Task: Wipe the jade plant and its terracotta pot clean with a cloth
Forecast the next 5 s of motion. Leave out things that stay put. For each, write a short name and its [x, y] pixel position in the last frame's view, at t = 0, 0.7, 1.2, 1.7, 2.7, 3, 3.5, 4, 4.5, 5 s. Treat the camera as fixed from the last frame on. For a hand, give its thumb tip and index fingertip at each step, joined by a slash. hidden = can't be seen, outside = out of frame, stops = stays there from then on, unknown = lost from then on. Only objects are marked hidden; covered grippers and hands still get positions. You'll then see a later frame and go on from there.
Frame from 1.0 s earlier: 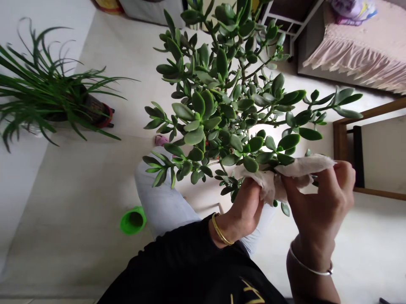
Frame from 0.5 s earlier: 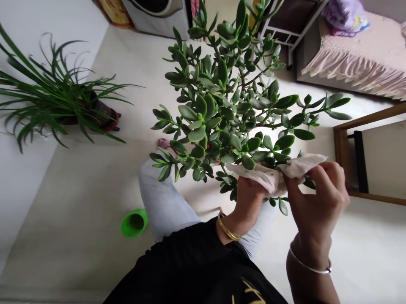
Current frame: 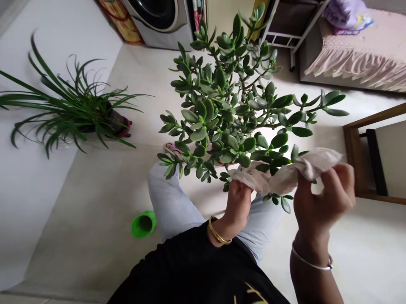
white cloth: [285, 176] [301, 211] [347, 229] [327, 220] [302, 173] [307, 187] [301, 177] [342, 198] [303, 176] [305, 175]
left hand: [257, 175]/[256, 175] [280, 212]/[278, 199] [287, 229]/[290, 205] [340, 266]/[356, 240] [301, 183]/[306, 166] [286, 180]/[298, 166] [289, 181]/[303, 166] [296, 192]/[296, 168] [305, 195]/[302, 164] [300, 193]/[301, 164]
right hand: [301, 170]/[302, 181] [304, 217]/[327, 215] outside unknown

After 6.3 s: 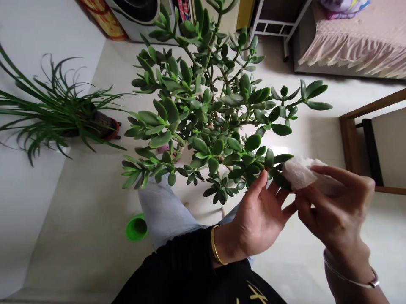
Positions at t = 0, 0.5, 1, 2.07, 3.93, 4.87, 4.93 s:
white cloth: [301, 174] [304, 170] [305, 162] [277, 159] [287, 223] [240, 186] [239, 187]
left hand: [265, 167]/[280, 161] [262, 169]/[276, 159] [259, 168]/[276, 161] [255, 169]/[270, 166] [229, 192]/[236, 173] [228, 190]/[239, 171] [229, 190]/[240, 171]
right hand: [294, 189]/[292, 186] [297, 187]/[296, 190] [296, 180]/[294, 179] [292, 169]/[284, 174] [286, 231]/[289, 210] [241, 202]/[230, 180] [241, 204]/[228, 185]

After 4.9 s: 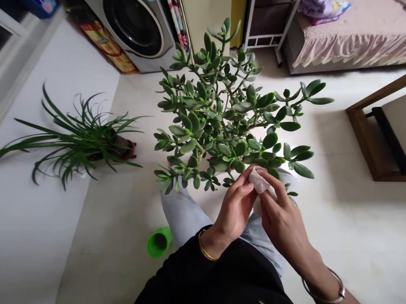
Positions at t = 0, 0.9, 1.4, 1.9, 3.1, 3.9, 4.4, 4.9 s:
white cloth: [259, 181] [259, 170] [256, 167] [255, 168] [290, 210] [270, 143] [283, 148] [264, 142]
left hand: [252, 183]/[258, 166] [261, 181]/[256, 154] [255, 181]/[259, 159] [252, 180]/[254, 159] [249, 176]/[247, 158] [248, 188]/[246, 163] [246, 190]/[246, 166] [244, 186]/[244, 162]
right hand: [263, 197]/[249, 180] [258, 184]/[255, 173] [254, 189]/[251, 165] [251, 191]/[256, 166] [302, 199]/[291, 193] [271, 149]/[260, 152] [289, 146]/[281, 145] [278, 156]/[265, 157]

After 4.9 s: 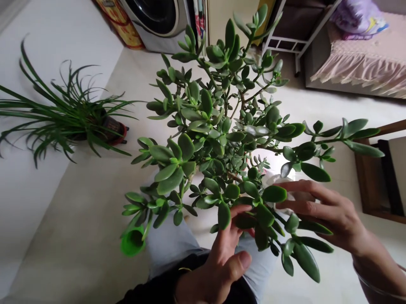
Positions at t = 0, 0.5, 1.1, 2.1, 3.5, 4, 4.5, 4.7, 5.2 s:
white cloth: [279, 186] [284, 188] [296, 193] hidden outside [248, 224] [263, 224] [269, 223] [250, 219]
left hand: [245, 259]/[249, 210] [244, 258]/[248, 208] [249, 262]/[252, 210] [251, 262]/[253, 207] [258, 249]/[245, 196] [251, 229]/[259, 217] [252, 233]/[266, 227] [250, 226]/[268, 214] unknown
right hand: [295, 213]/[278, 210] [295, 204]/[286, 204] [312, 215]/[300, 210] [273, 202]/[279, 205] outside [250, 250]/[243, 218] [256, 253]/[250, 210] [257, 249]/[253, 204] [245, 246]/[249, 202]

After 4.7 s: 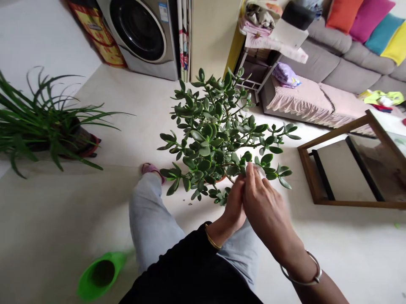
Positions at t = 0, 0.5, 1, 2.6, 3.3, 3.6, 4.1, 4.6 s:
white cloth: [258, 171] [247, 171] [243, 175] [252, 169] [269, 168] [267, 166] [267, 169] [265, 156]
right hand: [253, 187]/[248, 164] [247, 186]/[246, 162] [250, 193]/[250, 166] [266, 187]/[252, 163] [277, 180]/[262, 173] [274, 177]/[259, 171] [278, 173]/[274, 174] [274, 161]/[262, 159]

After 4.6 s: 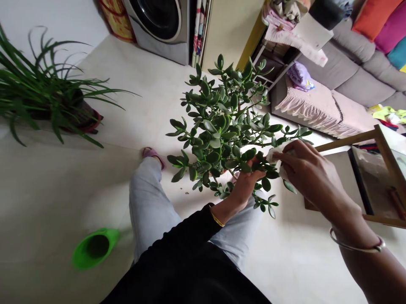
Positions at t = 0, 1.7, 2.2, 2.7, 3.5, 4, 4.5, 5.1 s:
white cloth: [275, 155] [256, 238] [216, 239] [217, 236] [213, 230] [220, 220] [225, 209] [226, 202]
left hand: [267, 172]/[265, 156] [241, 231]/[241, 217] [190, 214]/[195, 200] [201, 224]/[195, 216] unknown

